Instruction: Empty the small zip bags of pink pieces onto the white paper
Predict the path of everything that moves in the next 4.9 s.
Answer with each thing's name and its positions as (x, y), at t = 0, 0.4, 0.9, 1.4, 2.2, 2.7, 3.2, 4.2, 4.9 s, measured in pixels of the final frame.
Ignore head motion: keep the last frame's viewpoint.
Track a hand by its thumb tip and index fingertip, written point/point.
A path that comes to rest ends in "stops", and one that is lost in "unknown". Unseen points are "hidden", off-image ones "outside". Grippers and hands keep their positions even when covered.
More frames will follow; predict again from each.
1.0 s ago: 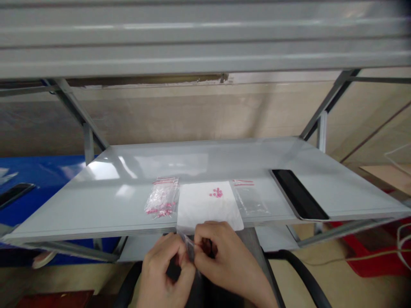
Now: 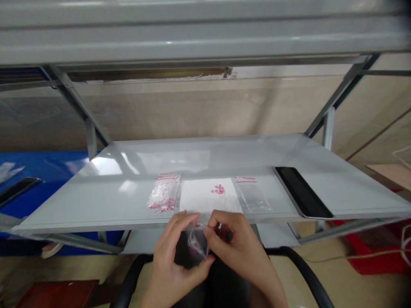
small clear zip bag with red seal: (197, 242) (187, 230) (188, 227) (187, 252) (188, 242) (203, 182) (205, 182) (207, 184) (207, 185)
left hand: (205, 249)/(198, 218) (192, 231)/(184, 209) (194, 231)/(189, 211) (188, 234)/(200, 228) (193, 239)/(199, 213) (212, 188)/(215, 175) (207, 189)/(212, 180) (209, 189)/(215, 181) (211, 189)/(217, 181)
right hand: (207, 232)/(212, 244) (189, 242)/(185, 231) (187, 234)/(179, 239) (200, 234)/(194, 248) (227, 213)/(214, 222) (218, 221)/(209, 214) (216, 225)/(209, 223) stops

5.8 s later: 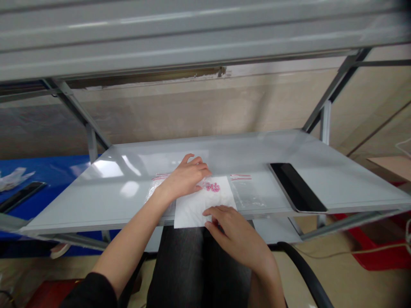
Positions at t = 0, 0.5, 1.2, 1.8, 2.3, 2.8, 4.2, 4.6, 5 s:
small clear zip bag with red seal: (200, 183) (216, 202) (220, 243) (218, 228) (220, 227) (245, 209) (243, 192) stops
small clear zip bag with red seal: hidden hidden hidden hidden (160, 192) (160, 192) (152, 193) (149, 195) (176, 210)
left hand: (202, 183)/(210, 177) (227, 204)/(218, 178) (207, 217)/(206, 226) (204, 218)/(203, 229) (205, 214)/(204, 224) (233, 193)/(231, 203) (149, 207)/(153, 203) (145, 208)/(150, 205) (158, 215)/(170, 221)
right hand: (209, 220)/(202, 220) (213, 205)/(214, 193) (215, 223)/(216, 226) (212, 220)/(213, 225) (218, 212)/(223, 217) (251, 193)/(248, 196) (163, 214)/(146, 209) (172, 201)/(162, 212) (195, 201)/(201, 210)

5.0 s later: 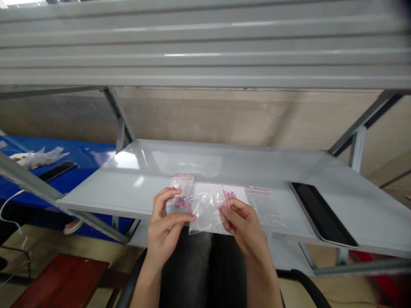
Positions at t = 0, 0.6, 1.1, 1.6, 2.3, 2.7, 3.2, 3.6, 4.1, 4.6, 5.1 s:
small clear zip bag with red seal: (207, 210) (208, 214) (225, 216) (216, 238) (219, 235) (218, 237) (225, 231) (217, 237) (218, 236) (229, 246) (213, 211)
left hand: (183, 211)/(196, 219) (182, 212)/(194, 219) (185, 212)/(192, 207) (218, 229)/(205, 249) (214, 223)/(210, 245) (212, 235)/(205, 248) (233, 264)/(223, 221) (229, 257)/(225, 213) (222, 240)/(228, 221) (225, 235)/(232, 214) (216, 218)/(216, 199)
right hand: (221, 205)/(224, 215) (226, 213)/(228, 222) (225, 219)/(226, 225) (207, 247)/(218, 245) (212, 236)/(219, 242) (220, 242)/(226, 253) (230, 238)/(237, 251) (230, 235)/(241, 251) (232, 232)/(232, 231) (230, 230)/(228, 244) (237, 205)/(229, 214)

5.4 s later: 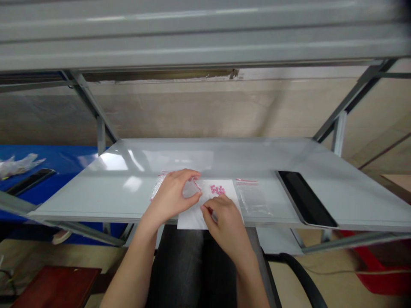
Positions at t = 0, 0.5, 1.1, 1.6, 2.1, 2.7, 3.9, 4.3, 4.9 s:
small clear zip bag with red seal: (192, 188) (201, 186) (204, 188) (207, 188) (204, 185) (211, 212) (214, 233) (215, 229) (256, 212)
left hand: (198, 191)/(201, 177) (203, 192)/(207, 180) (201, 191)/(208, 183) (205, 192)/(210, 185) (202, 192)/(207, 182) (218, 230)/(205, 188) (206, 218)/(206, 225) (205, 216)/(205, 223) (239, 194)/(240, 199)
right hand: (205, 207)/(204, 216) (206, 209)/(206, 217) (206, 209)/(206, 217) (206, 208)/(207, 217) (208, 206)/(209, 217) (216, 211)/(215, 215) (213, 220)/(214, 223) (219, 219)/(219, 221) (267, 198)/(267, 202)

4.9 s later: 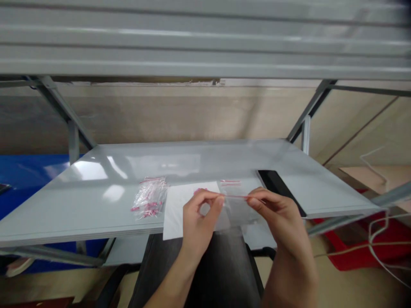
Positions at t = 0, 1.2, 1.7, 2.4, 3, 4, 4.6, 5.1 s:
small clear zip bag with red seal: (236, 211) (233, 197) stops
small clear zip bag with red seal: (150, 198) (143, 193) (159, 201) (186, 227) (184, 257) (184, 239) (188, 239) (186, 235)
left hand: (221, 195)/(222, 200) (140, 208)/(141, 205) (140, 229)/(151, 232) (157, 231)/(161, 232) (186, 239)/(177, 264) (176, 241)/(172, 256) (200, 254)/(194, 210) (195, 242)/(194, 215)
right hand: (246, 197)/(246, 201) (134, 229)/(125, 220) (190, 200)/(175, 201) (194, 236)/(198, 238) (172, 274)/(185, 268) (192, 243)/(193, 252) (200, 231)/(205, 240) (203, 222)/(204, 231)

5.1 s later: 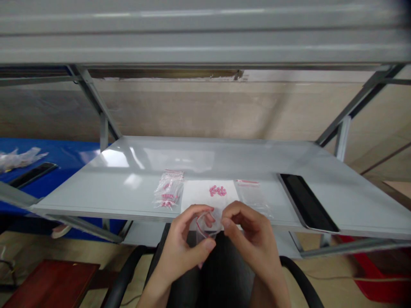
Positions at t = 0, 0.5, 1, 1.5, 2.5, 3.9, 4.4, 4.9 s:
small clear zip bag with red seal: (207, 229) (203, 253) (213, 241) (220, 231) (198, 257) (196, 188) (199, 188) (191, 186)
left hand: (214, 237)/(212, 211) (211, 233)/(222, 226) (213, 263)/(222, 228) (203, 240)/(202, 240) (202, 256)/(209, 221) (198, 196)/(204, 183) (199, 194)/(205, 183) (197, 191)/(199, 175)
right hand: (223, 219)/(224, 228) (215, 230)/(211, 244) (226, 220)/(216, 225) (237, 211)/(227, 212) (203, 239)/(200, 249) (209, 207)/(204, 201) stops

